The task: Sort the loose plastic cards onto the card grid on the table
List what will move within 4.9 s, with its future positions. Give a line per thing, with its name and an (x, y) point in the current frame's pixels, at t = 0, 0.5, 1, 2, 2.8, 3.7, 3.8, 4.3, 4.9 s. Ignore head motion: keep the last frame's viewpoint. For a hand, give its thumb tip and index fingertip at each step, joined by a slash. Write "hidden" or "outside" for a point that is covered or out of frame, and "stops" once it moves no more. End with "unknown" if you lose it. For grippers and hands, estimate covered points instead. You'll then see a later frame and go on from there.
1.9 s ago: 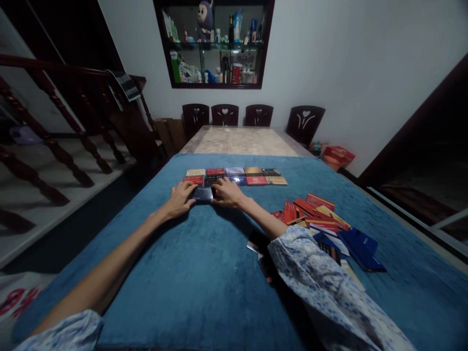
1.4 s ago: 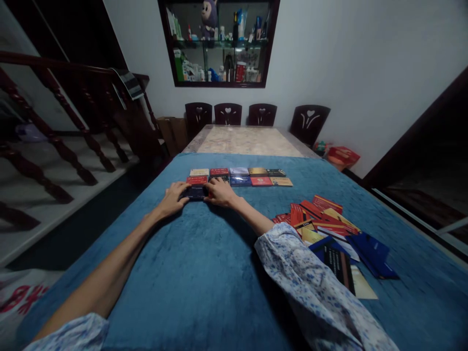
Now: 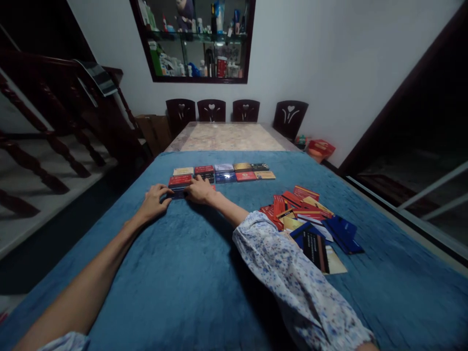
red card with gold lettering: hidden hidden hidden (274, 202) (263, 205) (256, 201) (256, 201) (257, 197) (259, 193)
left hand: (170, 198)/(174, 196) (169, 195)/(171, 193) (198, 194)/(198, 196) (266, 206)/(279, 206) (254, 202)/(259, 201) (250, 201)/(253, 201) (249, 197)/(252, 199) (246, 193)/(249, 193) (248, 195)/(252, 195)
right hand: (186, 197)/(185, 194) (192, 196)/(189, 192) (230, 188)/(224, 184) (284, 198)/(282, 198) (269, 203)/(267, 200) (262, 205)/(264, 206) (263, 201)/(264, 204) (269, 200)/(263, 196) (269, 196)/(265, 196)

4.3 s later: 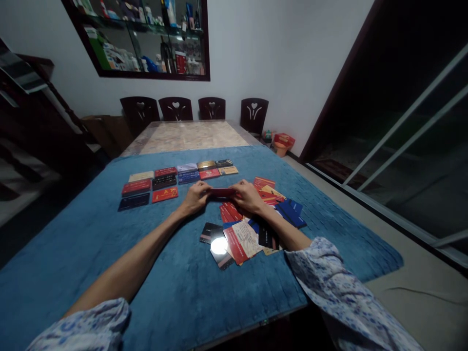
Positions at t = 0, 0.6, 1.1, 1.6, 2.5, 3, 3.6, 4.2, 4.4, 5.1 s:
red card with gold lettering: (221, 194) (221, 191) (219, 189) (218, 191) (215, 191) (215, 192) (215, 192) (211, 193) (204, 194) (169, 196)
left hand: (209, 193)/(213, 192) (212, 194)/(215, 193) (214, 195)/(216, 193) (212, 192)/(215, 187) (208, 195)/(214, 187) (209, 198)/(216, 186) (212, 200)/(215, 185) (210, 201)/(213, 189) (204, 202)/(208, 190) (174, 203)/(179, 190)
right hand: (232, 196)/(227, 193) (231, 192)/(228, 192) (228, 187)/(224, 184) (221, 189)/(220, 187) (227, 193)/(222, 186) (228, 196)/(222, 184) (226, 198)/(225, 183) (225, 201)/(224, 190) (220, 201)/(219, 190) (192, 202)/(193, 192)

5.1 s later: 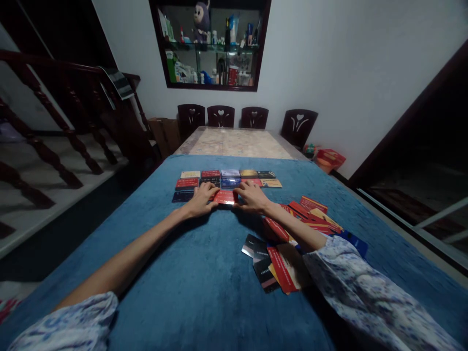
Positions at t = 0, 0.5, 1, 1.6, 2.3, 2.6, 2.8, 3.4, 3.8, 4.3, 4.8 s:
red card with gold lettering: (224, 197) (209, 191) (189, 183) (186, 183) (186, 183) (186, 182) stops
left hand: (217, 203)/(222, 191) (200, 197)/(205, 186) (183, 190)/(188, 180) (179, 188)/(184, 182) (181, 190)/(186, 182) (182, 189)/(185, 181) (181, 183)/(183, 178) (205, 184)/(206, 186) (227, 191)/(231, 193) (264, 200)/(268, 205) (290, 208)/(293, 212)
right hand: (234, 206)/(234, 196) (217, 198)/(217, 188) (199, 189)/(201, 181) (195, 187)/(196, 182) (195, 188)/(194, 183) (195, 189)/(195, 182) (194, 185)/(195, 179) (216, 186)/(215, 186) (238, 188)/(235, 190) (274, 195)/(272, 197) (309, 203)/(305, 205)

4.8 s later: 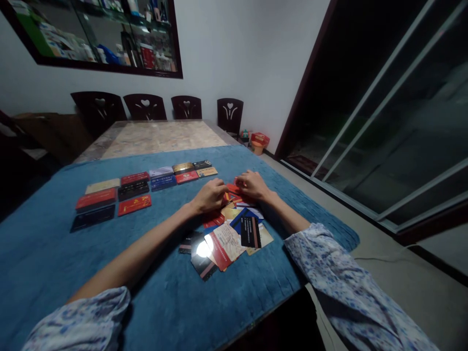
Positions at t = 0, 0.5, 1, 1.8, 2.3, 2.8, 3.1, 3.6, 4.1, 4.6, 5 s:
crimson card with white lettering: (233, 187) (241, 181) (244, 179) stops
left hand: (223, 195)/(227, 197) (233, 185)/(237, 185) (235, 183)/(240, 185) (233, 181)/(238, 182) (233, 174)/(236, 178) (230, 175)/(235, 178) (231, 174)/(236, 176) (234, 175)/(238, 173) (235, 176)/(240, 175) (234, 175)/(238, 170) (232, 176)/(235, 176)
right hand: (239, 185)/(237, 188) (249, 182)/(247, 182) (249, 181)/(245, 181) (249, 180)/(247, 180) (252, 180)/(249, 180) (252, 179)/(249, 179) (252, 175)/(248, 175) stops

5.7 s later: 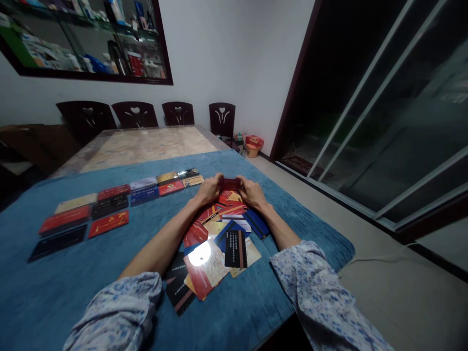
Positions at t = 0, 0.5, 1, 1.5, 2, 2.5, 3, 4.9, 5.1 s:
crimson card with white lettering: (230, 184) (231, 183) (228, 186) (221, 193) (212, 201) (195, 206) (163, 206) (105, 196) (106, 197)
left hand: (219, 187)/(224, 180) (220, 187)/(226, 177) (217, 192)/(224, 182) (212, 200)/(215, 191) (205, 208)/(208, 199) (188, 212)/(192, 203) (158, 215)/(163, 202) (105, 203)/(110, 198) (104, 205)/(109, 202)
right hand: (240, 188)/(235, 179) (237, 190)/(235, 176) (235, 192)/(234, 178) (228, 198)/(226, 187) (221, 206)/(220, 194) (205, 212)/(204, 201) (180, 211)/(176, 198) (128, 194)/(123, 194) (128, 195)/(123, 195)

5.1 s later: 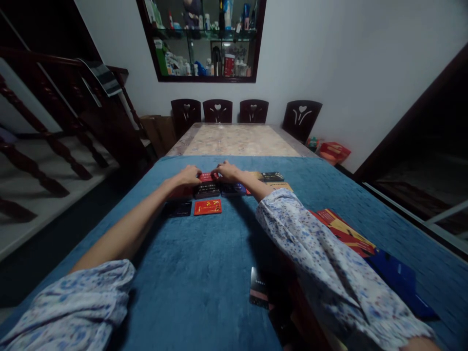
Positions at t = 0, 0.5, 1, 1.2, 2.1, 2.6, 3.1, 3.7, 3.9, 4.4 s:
pile of assorted plastic cards: (340, 242) (340, 242) (340, 242) (340, 242) (340, 242) (315, 264) (320, 259) (301, 249) (292, 244) (267, 234)
left hand: (199, 183)/(201, 181) (201, 184)/(202, 182) (199, 183)/(203, 180) (199, 180)/(204, 171) (258, 217)/(267, 213) (328, 279)/(339, 269) outside (331, 313)/(359, 314) (307, 294)/(331, 294) (262, 265)/(284, 267)
right hand: (217, 179)/(212, 178) (215, 180)/(212, 179) (219, 181)/(212, 177) (222, 179)/(214, 174) (277, 203)/(268, 197) (356, 260)/(338, 224) (397, 325)/(358, 251) (342, 286)/(323, 239) (322, 275)/(309, 233) (275, 253)/(279, 228)

